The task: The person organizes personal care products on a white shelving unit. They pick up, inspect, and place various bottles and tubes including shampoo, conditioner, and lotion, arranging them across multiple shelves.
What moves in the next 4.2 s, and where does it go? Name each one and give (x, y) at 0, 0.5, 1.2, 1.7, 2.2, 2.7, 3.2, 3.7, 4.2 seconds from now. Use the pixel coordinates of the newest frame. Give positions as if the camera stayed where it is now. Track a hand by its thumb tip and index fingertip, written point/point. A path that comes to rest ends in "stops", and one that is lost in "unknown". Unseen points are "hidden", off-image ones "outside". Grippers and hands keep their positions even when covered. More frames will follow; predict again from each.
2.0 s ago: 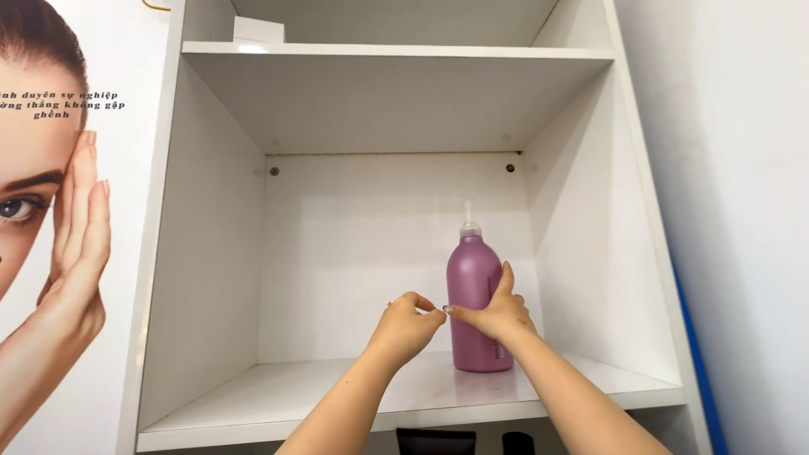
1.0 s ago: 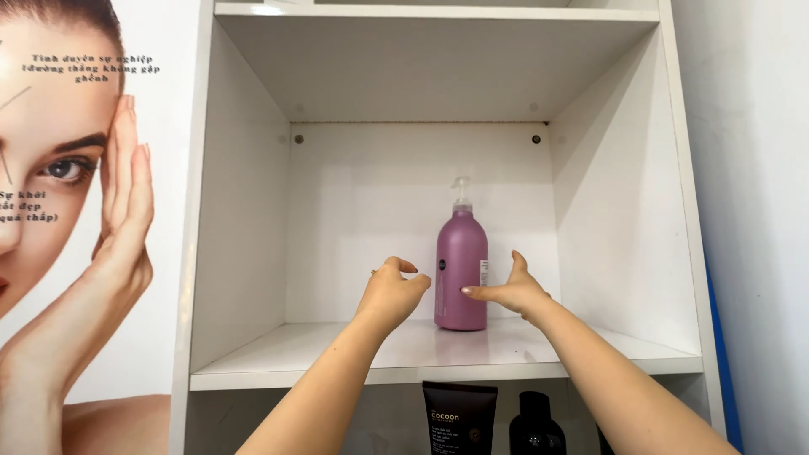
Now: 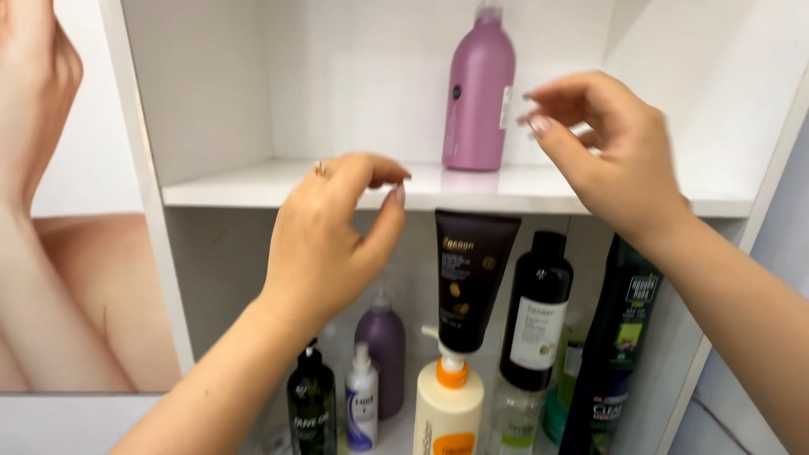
green olive oil pump bottle: (311, 404) (311, 404) (310, 394) (315, 396) (312, 397) (300, 390) stops
dark purple pump bottle: (382, 354) (382, 354) (374, 340) (321, 321) (314, 314) stops
small white and purple spray bottle: (362, 404) (362, 404) (363, 390) (342, 351) (328, 356) stops
left hand: (391, 199)/(395, 176) (320, 432)/(289, 390) (331, 437)/(289, 406) (334, 436)/(293, 411) (331, 449)/(288, 413) (379, 393)/(386, 378) (465, 344)/(465, 336) (472, 353)/(464, 340) (444, 360)/(429, 341)
right hand: (538, 126)/(534, 97) outside/(359, 441) (397, 376)/(394, 364) (362, 358)/(351, 355) (360, 383)/(354, 379) outside (544, 454)/(549, 443) outside outside/(560, 454)

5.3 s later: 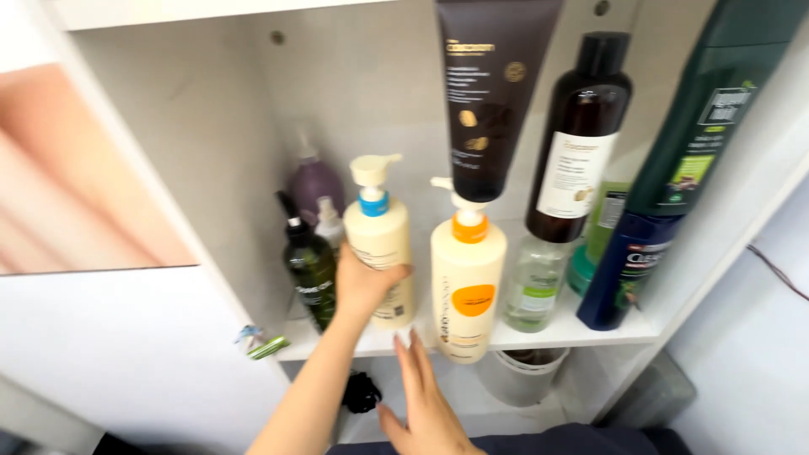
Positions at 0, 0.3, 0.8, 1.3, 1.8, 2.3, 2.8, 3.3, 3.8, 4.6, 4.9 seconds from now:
green olive oil pump bottle: (311, 272) (311, 272) (326, 275) (326, 278) (327, 275) (163, 212) (234, 9) (280, 39) (292, 89) (310, 304) (342, 289)
cream pump bottle with blue collar: (380, 259) (380, 276) (387, 267) (381, 282) (380, 281) (371, 291) (362, 290) (358, 289) (358, 288) (384, 252) (390, 245)
left hand: (405, 270)/(366, 239) (397, 301)/(347, 259) (344, 321)/(289, 288) (349, 314)/(303, 297) (354, 322)/(314, 296) (274, 249)/(200, 223) (319, 145)/(246, 78) (326, 161)/(236, 69) (335, 182)/(263, 114) (358, 333)/(303, 311) (368, 318)/(321, 304)
right hand: (382, 408)/(398, 342) (355, 357)/(413, 305) (356, 335)/(411, 292) (356, 350)/(404, 300) (359, 356)/(403, 297) (356, 365)/(393, 304) (349, 368)/(374, 311) (342, 365)/(377, 302) (341, 369)/(381, 299) (375, 319)/(418, 279) (366, 301)/(421, 263)

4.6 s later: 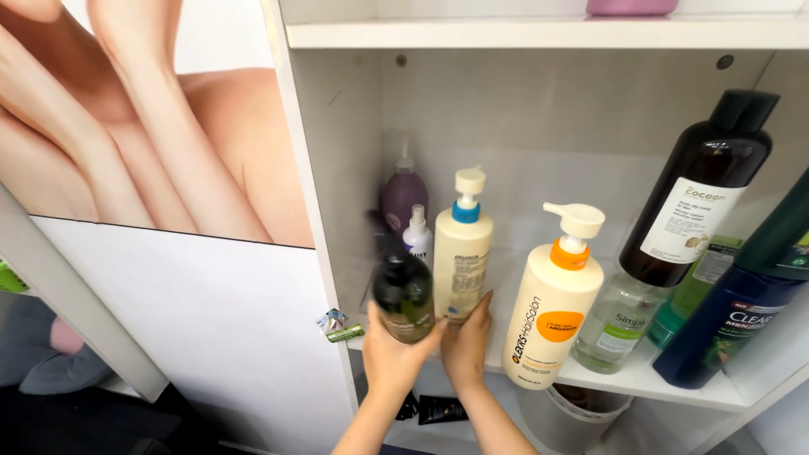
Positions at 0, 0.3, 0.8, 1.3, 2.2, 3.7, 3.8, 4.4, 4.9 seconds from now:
green olive oil pump bottle: (403, 294) (420, 289) (404, 276) (388, 211) hidden (405, 277) (407, 280) (469, 229) hidden
cream pump bottle with blue collar: (461, 263) (465, 257) (461, 270) (490, 180) outside hidden hidden outside outside
left hand: (444, 328)/(395, 300) (443, 320)/(398, 299) (420, 308)/(384, 289) (404, 265)/(423, 215) outside (418, 328)/(371, 294) (412, 332)/(375, 297) (472, 313)/(416, 247) outside
right hand: (444, 324)/(490, 294) (436, 306)/(493, 280) (429, 316)/(477, 292) (422, 297)/(488, 206) outside (413, 325)/(440, 275) (412, 336)/(428, 288) (436, 311)/(467, 248) outside

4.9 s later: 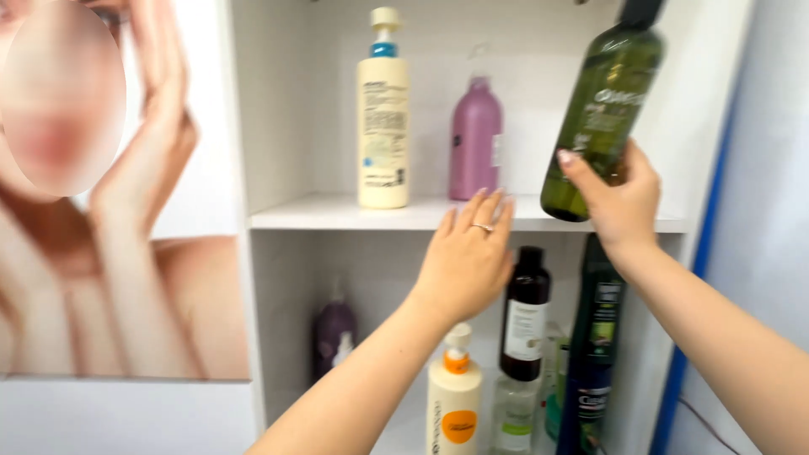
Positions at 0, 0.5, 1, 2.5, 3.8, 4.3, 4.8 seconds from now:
green olive oil pump bottle: (604, 120) (631, 128) (641, 137) (641, 137) (641, 137) (641, 137) hidden
cream pump bottle with orange collar: (454, 411) (454, 411) (454, 411) (454, 411) (454, 411) (454, 411) (465, 430)
dark Cocoon bottle with white label: (526, 316) (526, 316) (526, 316) (568, 271) (279, 95) (287, 118) hidden
dark green shampoo bottle: (599, 303) (599, 303) (599, 303) outside (521, 121) (524, 135) hidden
left hand: (506, 253)/(503, 198) (491, 255)/(497, 203) (542, 306)/(564, 248) (588, 323)/(539, 258) (316, 151)/(242, 107) (313, 186)/(261, 140) outside/(411, 428)
right hand: (567, 162)/(585, 143) (596, 158)/(640, 139) (664, 183)/(714, 155) (642, 281)/(698, 256) (488, 179)/(533, 157) (507, 188)/(568, 122) (439, 434)/(501, 384)

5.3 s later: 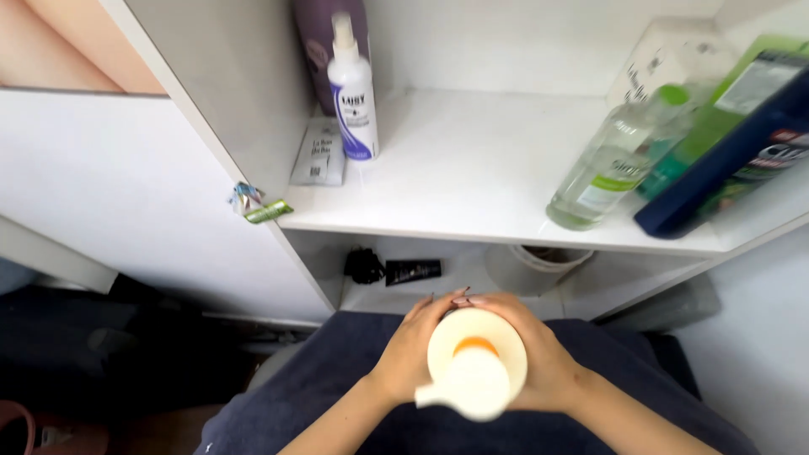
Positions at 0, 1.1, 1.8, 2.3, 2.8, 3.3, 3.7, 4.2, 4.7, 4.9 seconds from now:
cream pump bottle with orange collar: (477, 354) (451, 286) (448, 293) (471, 285) stops
dark brown Cocoon tube: (412, 270) (412, 270) (412, 270) (412, 270) (412, 270) (394, 254) (405, 262) (403, 262) (403, 265) (401, 275)
left hand: (466, 375)/(457, 294) (420, 313)/(401, 280) (443, 316)/(438, 276) (406, 295)/(394, 276) (390, 282)/(381, 266) (391, 267)/(400, 261) (381, 264)/(371, 251) (385, 261)/(374, 252) stops
right hand: (463, 402)/(474, 302) (441, 309)/(459, 267) (432, 301)/(443, 270) (462, 287)/(472, 269) (417, 310)/(438, 314) (403, 269)/(408, 246) (413, 284)/(420, 254) (393, 278)/(406, 253) (397, 275)/(405, 252) (393, 281)/(427, 247)

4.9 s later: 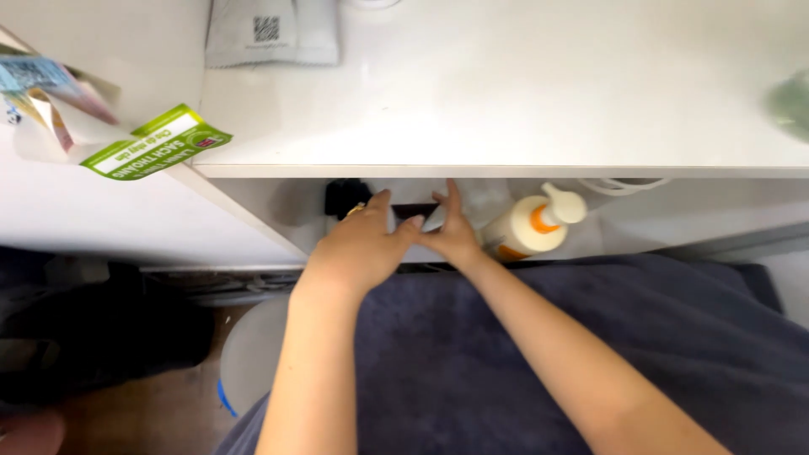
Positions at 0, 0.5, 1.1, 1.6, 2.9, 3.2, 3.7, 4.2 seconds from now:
blue Clear shampoo bottle: outside outside outside hidden (459, 330) (457, 330) (455, 333) (412, 300)
left hand: (413, 219)/(381, 199) (462, 291)/(434, 245) (453, 288)/(441, 257) (506, 303)/(502, 265) (374, 254)/(440, 249) (360, 254)/(425, 256) (393, 246)/(435, 249) (329, 269)/(393, 227)
right hand: (406, 236)/(451, 181) (607, 350)/(553, 257) outside unknown

